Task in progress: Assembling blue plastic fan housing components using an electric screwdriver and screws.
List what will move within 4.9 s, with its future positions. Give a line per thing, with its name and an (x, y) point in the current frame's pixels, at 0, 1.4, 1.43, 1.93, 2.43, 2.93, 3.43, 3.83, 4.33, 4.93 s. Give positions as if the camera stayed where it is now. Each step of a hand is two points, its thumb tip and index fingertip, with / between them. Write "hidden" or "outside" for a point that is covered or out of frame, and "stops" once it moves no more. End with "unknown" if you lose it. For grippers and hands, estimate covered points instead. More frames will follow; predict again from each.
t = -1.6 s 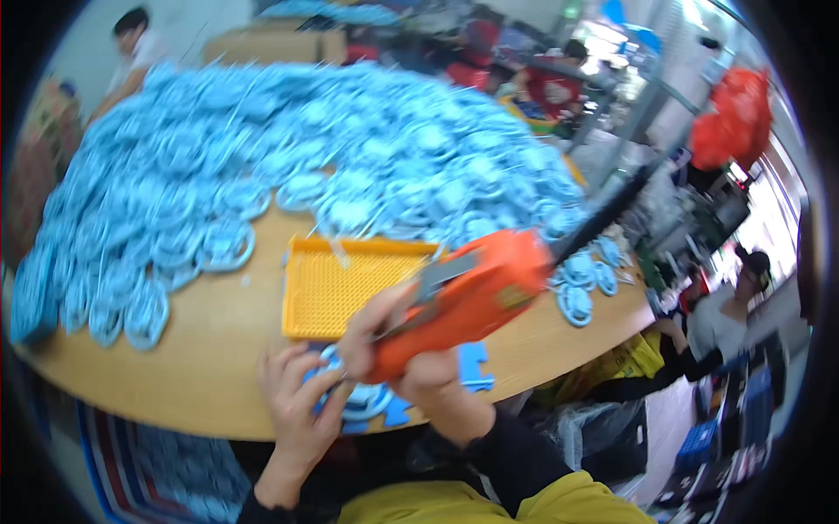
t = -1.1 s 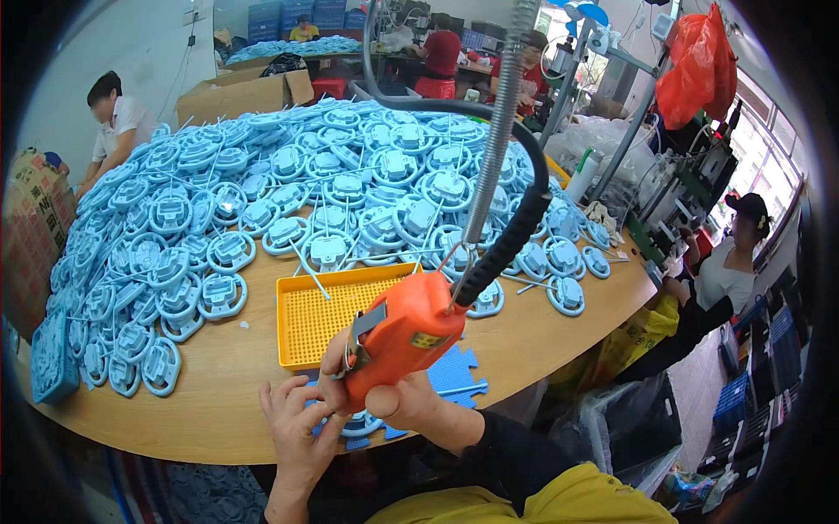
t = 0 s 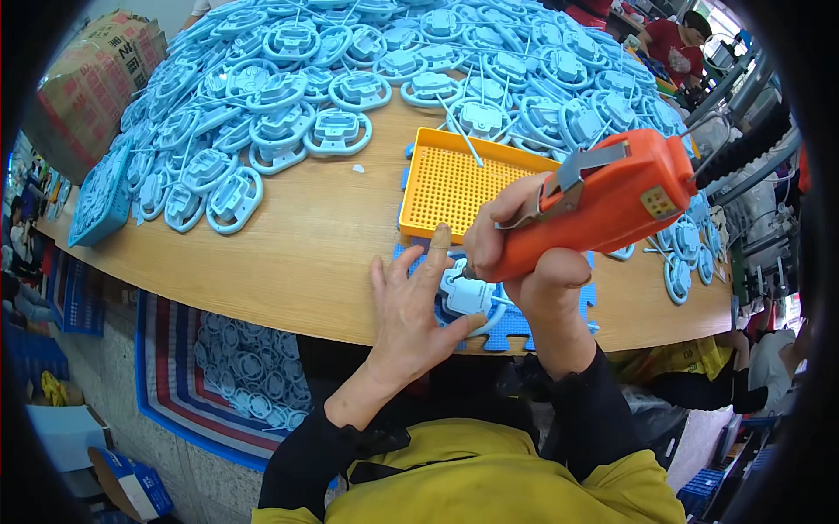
orange electric screwdriver: (596, 203) (692, 170) (694, 169) (668, 142) (600, 111) (597, 111) (598, 110) (627, 186) (591, 175) (661, 202)
blue plastic housing: (430, 89) (440, 89) (440, 91) (443, 46) (456, 290) (473, 278) (475, 283) (473, 279) (483, 284) hidden
left hand: (475, 316)/(442, 229) (442, 112)/(444, 71) (444, 113)/(447, 72) (431, 83)/(438, 27) (445, 356)/(493, 299) (480, 322)/(477, 240) (483, 325)/(465, 224) (484, 308)/(462, 206) (497, 308)/(482, 214) (308, 323)/(280, 245)
right hand: (586, 279)/(494, 202) (706, 200)/(646, 163) (707, 200)/(647, 162) (661, 163)/(606, 127) (588, 113)/(561, 103) (581, 112)/(563, 106) (586, 111)/(561, 100) (682, 237)/(576, 171) (564, 236)/(511, 187) (673, 248)/(603, 193)

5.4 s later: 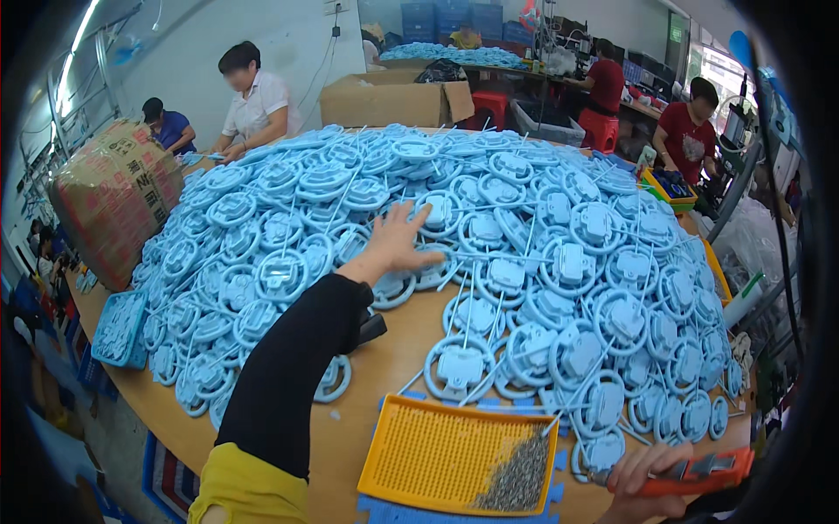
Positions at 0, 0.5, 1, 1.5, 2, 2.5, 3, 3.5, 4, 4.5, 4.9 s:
orange electric screwdriver: (682, 476) (686, 460) (688, 463) (695, 462) (676, 486) (626, 509) (600, 508) (576, 458) (598, 442) (594, 438) (613, 479)
blue plastic housing: hidden hidden hidden (434, 190) (327, 220) hidden hidden hidden hidden hidden hidden
blue plastic housing: hidden hidden (386, 308) (386, 308) (386, 308) (386, 308) (387, 296) (368, 237) outside outside outside
left hand: (435, 263)/(431, 210) (479, 267)/(452, 229) (438, 197)/(419, 167) (444, 202)/(444, 181) (292, 179)/(319, 189) (176, 242)/(180, 242) (389, 309)/(395, 261) (358, 247)/(348, 179) outside outside/(413, 519) outside/(410, 506)
right hand: (676, 511)/(661, 459) (669, 509)/(650, 445) (666, 513)/(650, 447) (667, 507)/(654, 448) (656, 520)/(643, 461) outside/(595, 475) outside/(558, 476) (542, 495)/(534, 420) (587, 476)/(567, 411) (579, 467)/(564, 412) (630, 515)/(597, 431)

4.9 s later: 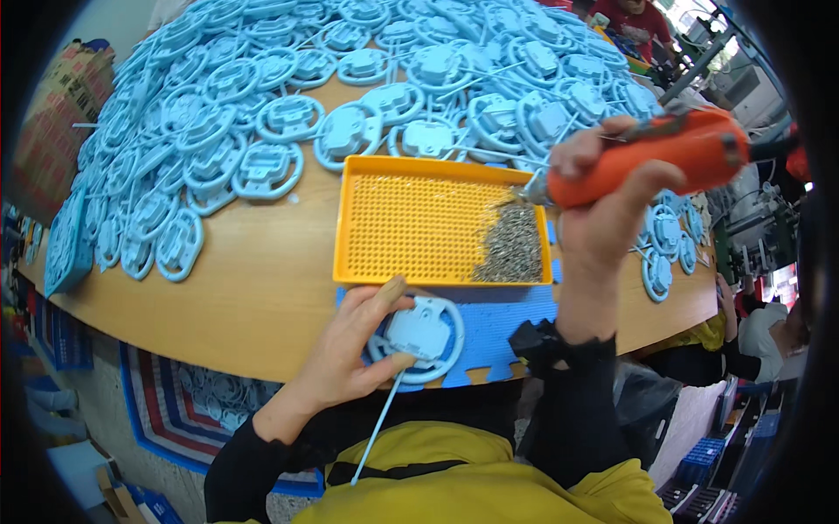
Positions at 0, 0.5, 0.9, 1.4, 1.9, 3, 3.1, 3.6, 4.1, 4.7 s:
orange electric screwdriver: (645, 160) (565, 285) (553, 276) (484, 234) (651, 253) (627, 192) (628, 198) (610, 163) (601, 158) (640, 241)
blue plastic housing: (347, 135) (347, 135) (347, 135) (347, 135) (347, 135) (366, 132) (378, 132) (350, 50) (410, 340) (420, 334)
left hand: (411, 360)/(404, 277) (414, 357)/(406, 273) (414, 356)/(406, 273) (415, 355)/(412, 290) (456, 352)/(440, 275) (362, 163)/(357, 103) (372, 158)/(367, 103) (343, 104)/(304, 9) (400, 376)/(412, 315) (429, 362)/(423, 277)
right hand: (686, 187)/(605, 120) (560, 373)/(481, 243) (559, 373)/(467, 256) (424, 345)/(403, 251) (679, 316)/(581, 214) (637, 230)/(584, 170) (633, 231)/(584, 176) (617, 192)/(558, 146) (609, 177)/(556, 146) (704, 307)/(596, 192)

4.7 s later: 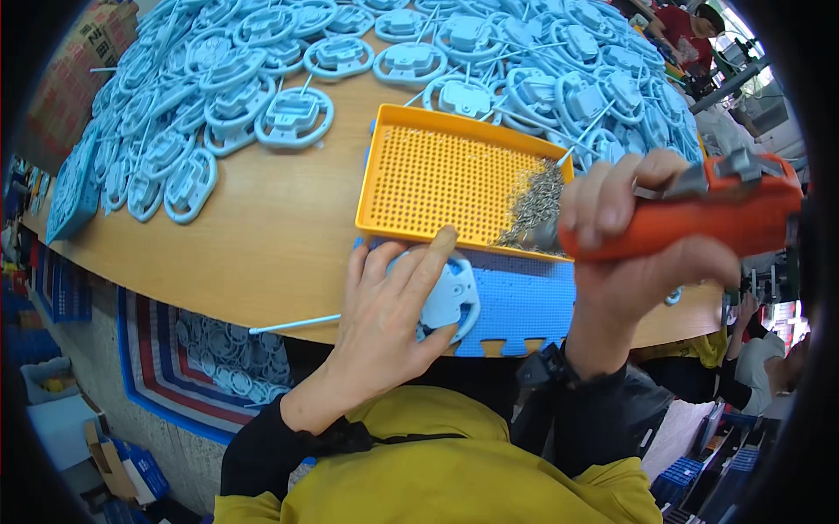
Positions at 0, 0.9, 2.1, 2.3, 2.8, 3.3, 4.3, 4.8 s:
orange electric screwdriver: (682, 214) (614, 287) (637, 127) (637, 130) (645, 135) (625, 257) (593, 299) (677, 190)
blue plastic housing: (438, 296) hidden (241, 249) (241, 249) (241, 249) (241, 249) (241, 249) (134, 343)
blue plastic housing: (463, 100) (463, 100) (463, 105) (469, 104) (410, 133) (396, 287) (356, 278) (146, 344)
right hand: (736, 288)/(641, 160) (611, 319)/(545, 268) (644, 148)/(594, 108) (648, 151)/(598, 114) (649, 147)/(597, 119) (720, 365)/(615, 188) (650, 394)/(516, 257) (715, 257)/(622, 158)

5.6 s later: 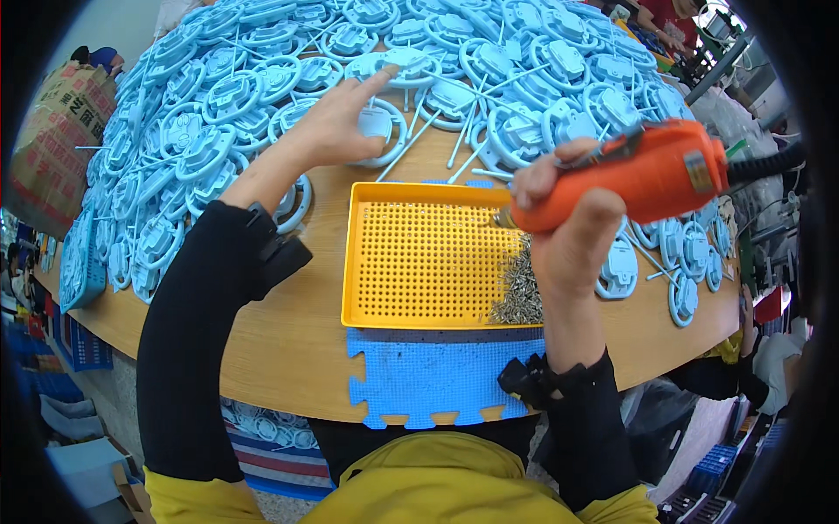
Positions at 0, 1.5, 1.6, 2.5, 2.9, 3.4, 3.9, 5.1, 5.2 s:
orange electric screwdriver: (623, 178) (620, 465) (618, 477) (505, 505) (608, 445) (705, 295) (725, 351) (654, 333) (654, 333)
blue plastic housing: (372, 131) (416, 400) (415, 401) (415, 378) (274, 440) hidden hidden hidden hidden
blue plastic housing: (296, 121) (296, 121) (296, 121) (296, 121) (296, 121) (307, 120) (403, 109) (414, 113) (414, 113)
left hand: (372, 137)/(391, 71) (436, 377)/(437, 364) (436, 382)/(437, 369) (425, 405)/(419, 334) (301, 460)/(252, 390) (325, 136)/(322, 73) (442, 93)/(413, 61) unknown
right hand: (613, 200)/(562, 148) (681, 505)/(597, 404) (675, 515)/(590, 425) outside/(461, 395) (636, 494)/(561, 367) (695, 368)/(619, 258) (665, 402)/(607, 338) (585, 523)/(671, 449) unknown

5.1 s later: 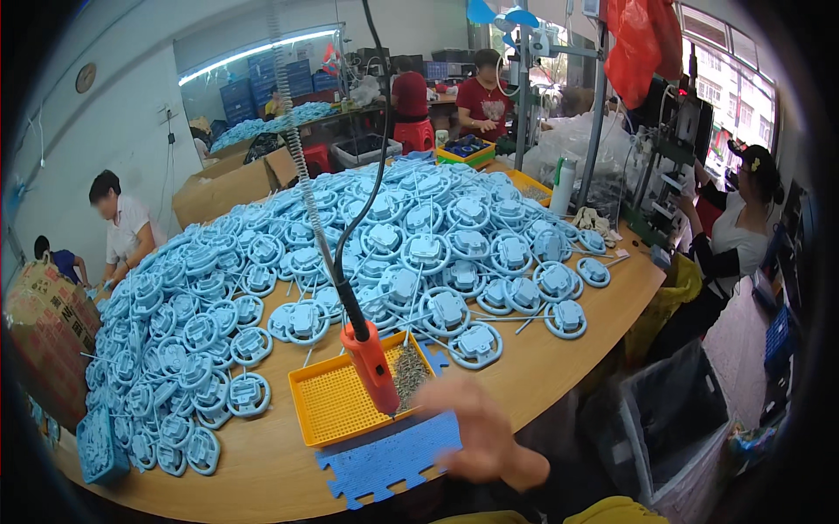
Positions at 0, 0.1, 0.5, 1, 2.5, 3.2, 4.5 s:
right hand: (428, 464)/(423, 401) outside outside outside unknown

